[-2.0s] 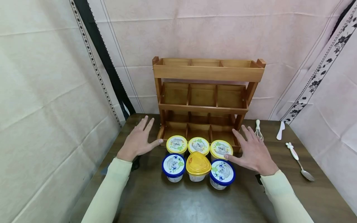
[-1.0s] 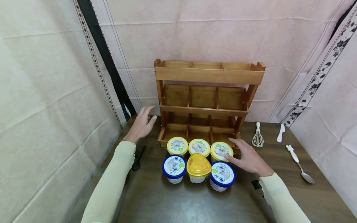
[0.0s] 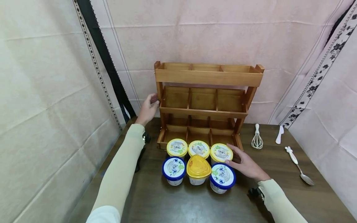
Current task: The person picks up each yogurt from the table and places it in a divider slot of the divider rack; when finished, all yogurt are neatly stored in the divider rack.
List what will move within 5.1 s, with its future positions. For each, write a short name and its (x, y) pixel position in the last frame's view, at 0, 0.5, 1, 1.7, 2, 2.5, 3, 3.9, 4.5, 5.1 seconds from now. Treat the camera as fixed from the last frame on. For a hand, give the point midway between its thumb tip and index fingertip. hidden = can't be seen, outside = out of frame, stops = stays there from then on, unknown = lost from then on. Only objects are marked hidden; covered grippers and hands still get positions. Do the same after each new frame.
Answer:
yogurt cup with round yellow lid: (221, 154) (222, 154) (222, 154) (227, 147) (228, 141) (225, 135) (224, 136) stops
right hand: (225, 153) (225, 153) (224, 153) (232, 144) (232, 138) (229, 133) (227, 135) (230, 133) (232, 137) (232, 146)

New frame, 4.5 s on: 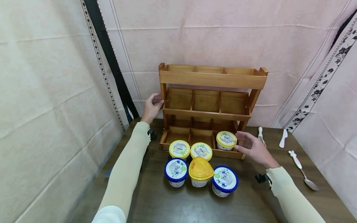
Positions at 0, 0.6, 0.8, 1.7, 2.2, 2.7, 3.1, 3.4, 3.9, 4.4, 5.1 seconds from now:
yogurt cup with round blue lid: (225, 181) (225, 181) (225, 181) (225, 181) (226, 182) (228, 174) (229, 165) (230, 154) (225, 142) (218, 133) (208, 130)
right hand: (235, 139) (235, 149) (233, 154) (225, 173) (227, 177) (230, 169) (232, 161) (233, 151) (227, 140) (220, 130) (209, 128)

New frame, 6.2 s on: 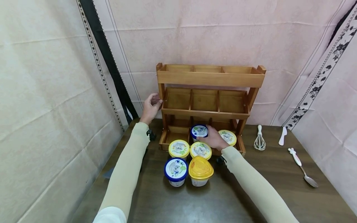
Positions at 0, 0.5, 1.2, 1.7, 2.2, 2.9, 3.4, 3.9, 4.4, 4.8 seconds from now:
yogurt cup with round yellow lid: (201, 151) (201, 151) (201, 151) (201, 151) (201, 150) (200, 150) (203, 148) (205, 147) (203, 145) (202, 142)
right hand: (200, 131) (202, 132) (207, 139) (208, 149) (206, 152) (204, 151) (207, 150) (209, 145) (207, 143) (206, 140)

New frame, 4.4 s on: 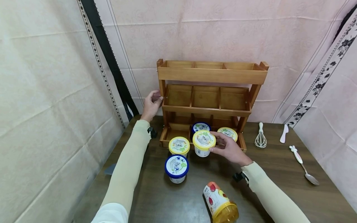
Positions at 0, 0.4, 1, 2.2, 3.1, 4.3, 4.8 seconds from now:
yogurt cup with round yellow lid: (204, 142) (203, 140) (197, 132) (180, 124) (176, 129) stops
right hand: (208, 141) (207, 138) (202, 130) (183, 122) (178, 128) (203, 139) (212, 157)

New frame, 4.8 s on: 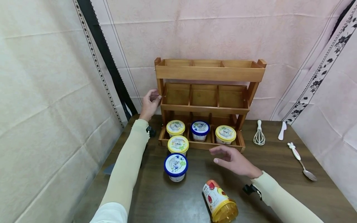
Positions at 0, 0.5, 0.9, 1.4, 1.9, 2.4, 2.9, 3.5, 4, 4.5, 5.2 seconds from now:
tall yogurt cup with triangular yellow cap: (219, 201) (219, 201) (217, 201) (216, 193) (214, 180) (214, 171) (213, 172) (214, 169) (215, 154) (222, 132) (236, 101)
right hand: (211, 156) (219, 182) (219, 195) (216, 184) (215, 168) (218, 161) (216, 164) (216, 167) (217, 153) (225, 132) (239, 105)

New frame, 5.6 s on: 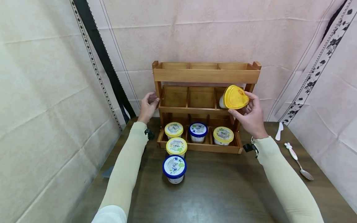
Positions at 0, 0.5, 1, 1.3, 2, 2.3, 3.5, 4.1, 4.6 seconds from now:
right hand: (236, 101) (234, 99) (237, 99) (240, 100) (222, 114) (208, 123) (178, 162) (174, 172) (175, 171)

